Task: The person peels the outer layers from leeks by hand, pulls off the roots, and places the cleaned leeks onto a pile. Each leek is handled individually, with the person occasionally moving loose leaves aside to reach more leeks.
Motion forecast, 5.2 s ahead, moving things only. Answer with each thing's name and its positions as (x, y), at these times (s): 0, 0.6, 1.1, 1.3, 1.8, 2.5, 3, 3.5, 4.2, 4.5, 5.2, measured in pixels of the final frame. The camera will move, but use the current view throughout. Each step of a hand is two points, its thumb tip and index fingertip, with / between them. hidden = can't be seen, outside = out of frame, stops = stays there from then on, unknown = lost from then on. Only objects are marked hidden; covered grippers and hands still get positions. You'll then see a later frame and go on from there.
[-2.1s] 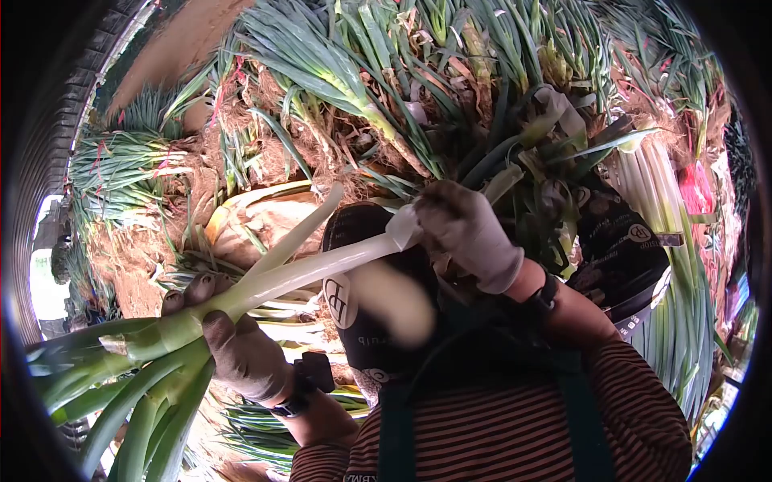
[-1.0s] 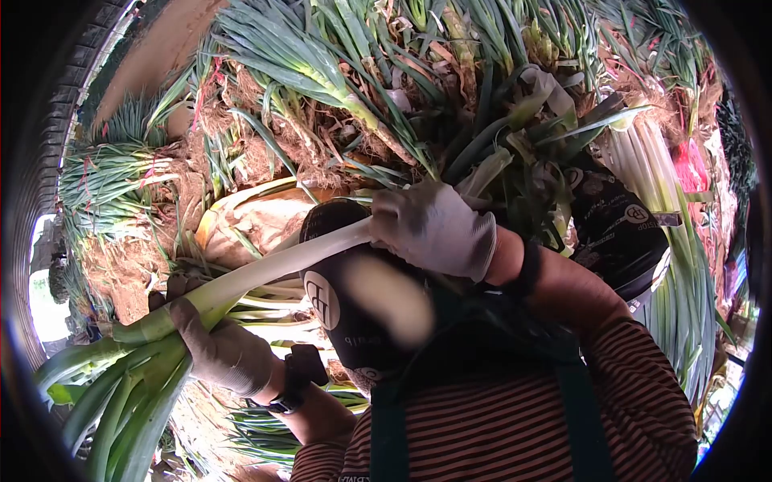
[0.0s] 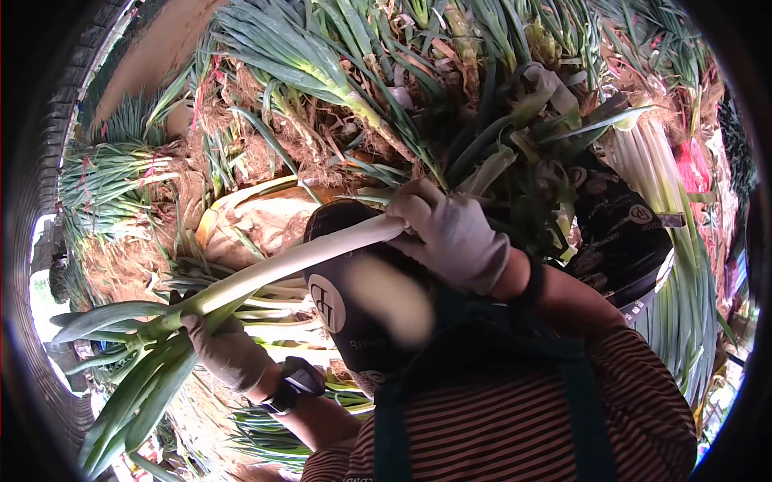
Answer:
pair of white-stalked leeks with roots: (193, 311) (199, 326) (202, 328) (206, 329) (208, 351) (235, 377) (243, 377) (248, 369) (180, 332) (174, 233) (530, 3)
left hand: (179, 319)/(183, 298) (185, 341)/(166, 317) (187, 353)/(161, 327) (188, 353)/(160, 328) (199, 379)/(172, 364) (245, 442)/(210, 420) (249, 420)/(220, 424) (237, 412)/(224, 414) (189, 329)/(170, 299) (164, 238)/(160, 214) outside
right hand: (402, 238)/(396, 207) (402, 239)/(397, 220) (398, 245)/(393, 226) (404, 243)/(395, 223) (393, 234)/(393, 224) (404, 264)/(394, 248) (390, 231)/(383, 223) (425, 217)/(438, 198) (455, 203)/(459, 193) (468, 193)/(465, 174) outside

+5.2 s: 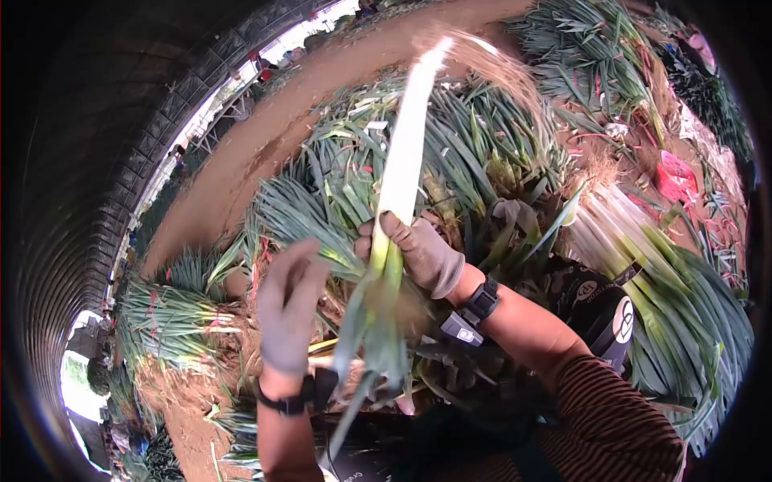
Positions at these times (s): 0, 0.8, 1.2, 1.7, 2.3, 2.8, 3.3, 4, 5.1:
pair of white-stalked leeks with roots: (387, 247) (418, 251) (417, 259) (418, 276) (357, 320) (315, 295) (330, 318) (690, 50) (675, 247)
left hand: (317, 268)/(321, 249) (407, 190)/(410, 194) (420, 190)/(415, 190) (441, 241)/(439, 229) (369, 283)/(368, 280) (261, 209)/(270, 206) (211, 261)/(255, 215) outside (627, 187)/(623, 196)
right hand: (391, 217)/(366, 237) (407, 271)/(398, 273) (398, 286)/(398, 291) (489, 204)/(475, 157) outside (324, 322)/(317, 275) (327, 358)/(311, 309) unknown

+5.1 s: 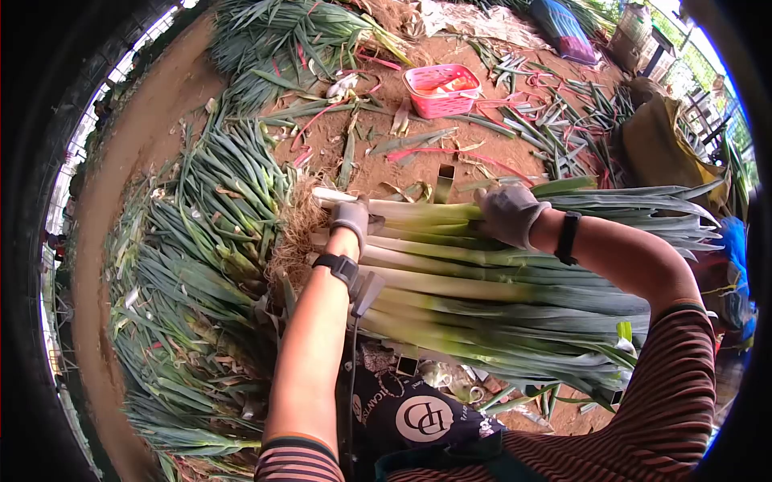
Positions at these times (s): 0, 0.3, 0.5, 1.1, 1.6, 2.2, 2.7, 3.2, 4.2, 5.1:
thick leek with fanned leaves: (217, 443) (217, 443) (217, 443) (217, 443) (217, 443) (217, 443) (217, 443) (217, 443) outside outside
heap of loose leek leaves and peelings: (298, 357) (298, 357) (298, 357) (298, 357) (373, 390) (311, 446) (296, 464) stops
left hand: (362, 190)/(366, 200) (366, 190)/(365, 199) (359, 195)/(362, 201) (202, 464)/(207, 455) outside outside outside outside outside (300, 481)/(287, 474)
right hand: (479, 228)/(490, 204) (493, 228)/(507, 200) (490, 228)/(504, 207) (290, 409)/(271, 383) (336, 409)/(340, 399) (311, 459)/(308, 446) outside (253, 451)/(248, 440) outside outside

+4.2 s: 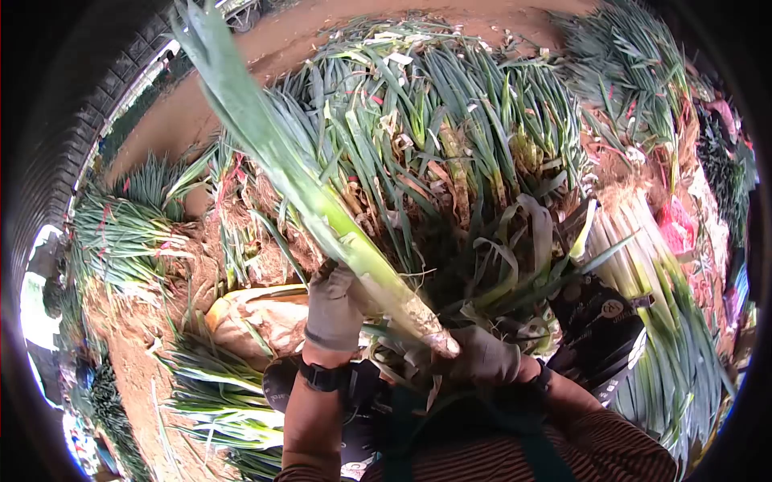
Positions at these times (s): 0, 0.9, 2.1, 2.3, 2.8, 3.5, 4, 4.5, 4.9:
thick leek with fanned leaves: (320, 211) (280, 175) (211, 302) (238, 315) (240, 318) (261, 343) (234, 348) (236, 391) (237, 361)
left hand: (363, 271)/(369, 260) (425, 309)/(420, 291) (443, 302)/(443, 296) (270, 318)/(302, 294) (220, 320)/(244, 307) (234, 312)/(253, 313) (198, 350)/(211, 337) (216, 396)/(225, 393) (255, 360)/(264, 357)
right hand: (431, 363)/(425, 350) (481, 333)/(487, 313) (470, 368)/(483, 343) (457, 364)/(475, 341) (388, 411)/(363, 377) (514, 421)/(513, 418) (533, 324)/(532, 301) (424, 286)/(433, 281) (359, 233)/(365, 221)

